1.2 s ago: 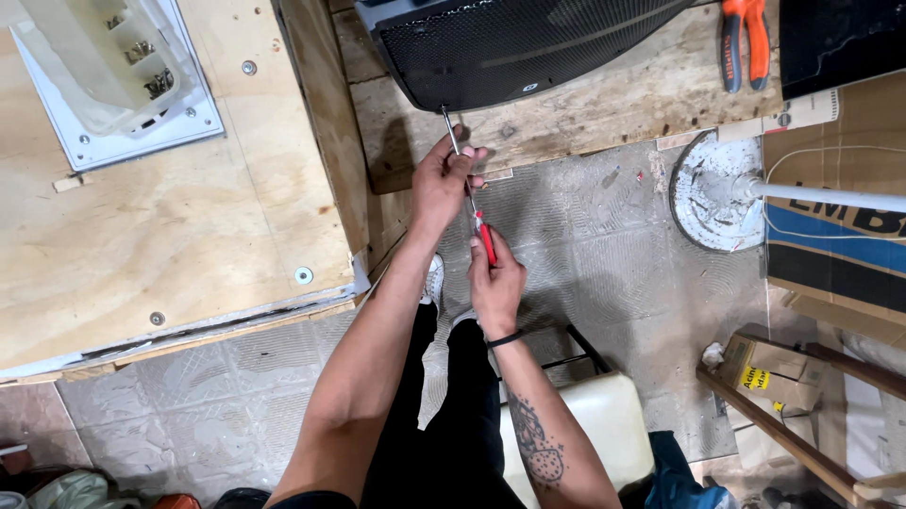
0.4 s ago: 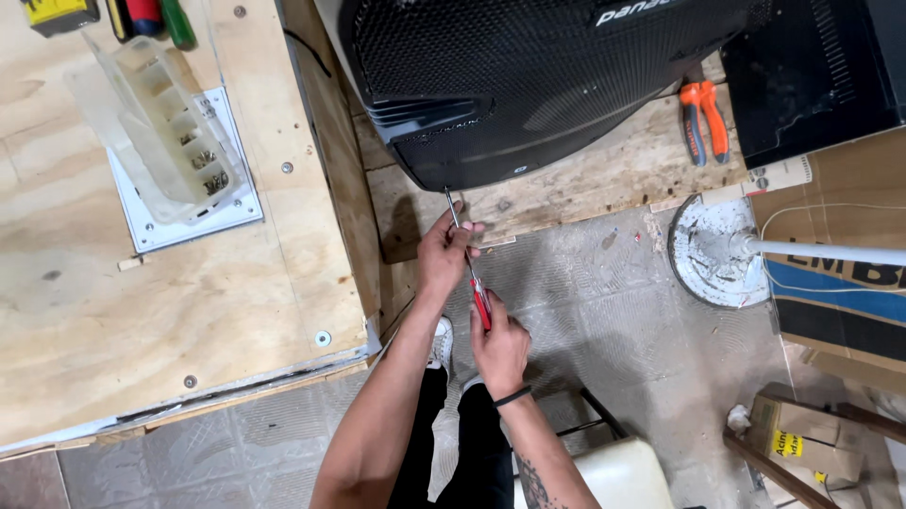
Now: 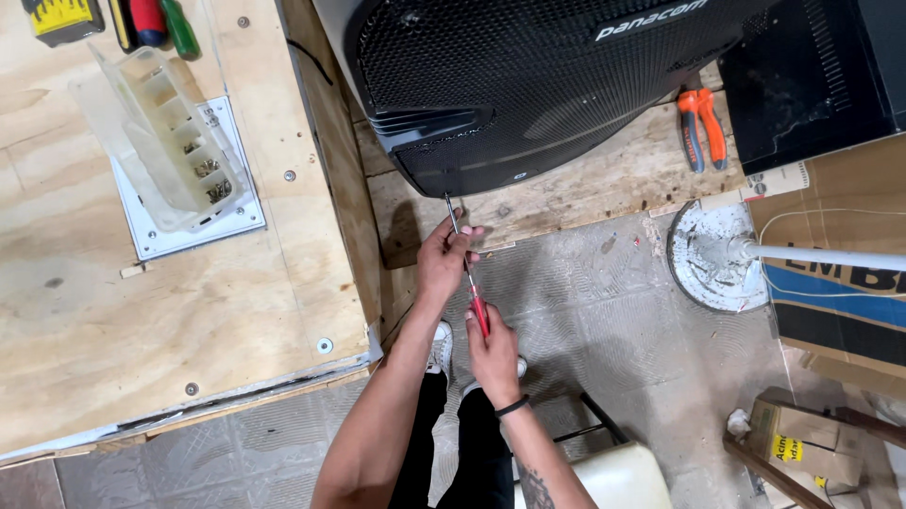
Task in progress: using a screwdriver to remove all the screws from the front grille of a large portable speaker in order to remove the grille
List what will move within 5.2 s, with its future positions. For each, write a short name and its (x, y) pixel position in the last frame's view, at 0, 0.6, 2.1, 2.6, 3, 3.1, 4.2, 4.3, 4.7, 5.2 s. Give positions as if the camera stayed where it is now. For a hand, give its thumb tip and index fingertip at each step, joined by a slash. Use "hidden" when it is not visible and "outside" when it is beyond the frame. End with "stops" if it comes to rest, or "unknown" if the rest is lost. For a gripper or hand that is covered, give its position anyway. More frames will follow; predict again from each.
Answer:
red-handled long screwdriver: (469, 274) (468, 272) (465, 274) (463, 276) (460, 276) (463, 276) (493, 318) (505, 325) (500, 344) (495, 334)
small metal screw: (446, 195) (445, 194) (442, 196) (442, 196) (442, 194) (441, 195) (457, 249) hidden hidden hidden
left hand: (466, 232)/(461, 210) (462, 226)/(456, 207) (455, 221)/(454, 204) (449, 223)/(451, 205) (445, 222)/(452, 205) (452, 221)/(452, 204) (449, 238)/(465, 236) (455, 264)/(467, 251) (302, 273)/(314, 254) (197, 194)/(194, 186)
right hand: (467, 314)/(469, 307) (472, 307)/(484, 295) (464, 312)/(473, 296) (459, 318)/(467, 298) (468, 310)/(453, 303) (459, 314)/(468, 298) (501, 348)/(500, 327) (512, 361)/(511, 338) (517, 388)/(513, 357) (507, 384)/(506, 348)

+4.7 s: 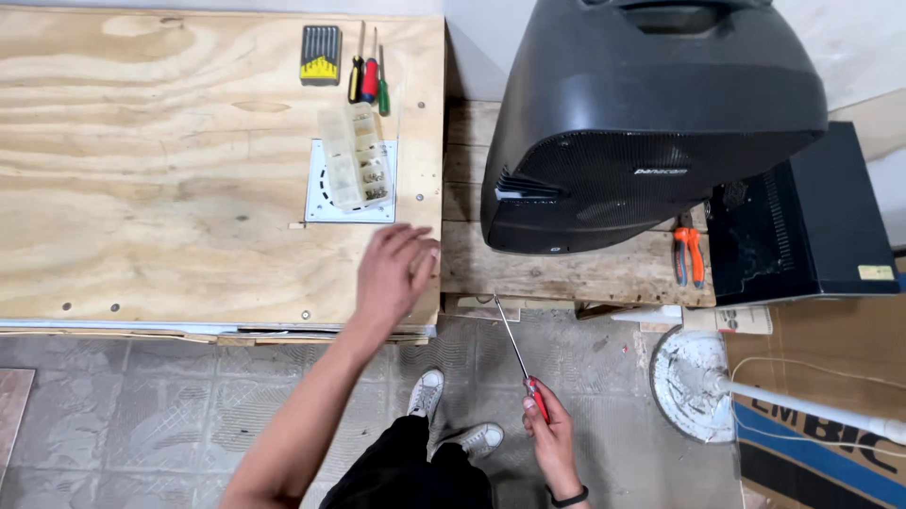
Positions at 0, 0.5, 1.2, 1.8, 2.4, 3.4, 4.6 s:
red-handled long screwdriver: (521, 365) (524, 350) (582, 361) (668, 317) (646, 268) hidden hidden
black mesh speaker grille: (623, 188) (623, 188) (623, 188) (623, 188) (623, 188) (657, 177) (671, 183)
left hand: (436, 252)/(442, 245) (376, 192)/(373, 187) (543, 294)/(540, 276) (587, 188)/(577, 145) (515, 202)/(500, 179) (528, 210)/(510, 191) (541, 198)/(523, 183)
right hand: (528, 400)/(527, 379) (525, 387)/(527, 365) (582, 398)/(578, 385) (672, 340)/(666, 332) (646, 298)/(655, 280) (678, 238)/(679, 231) (730, 193)/(742, 188)

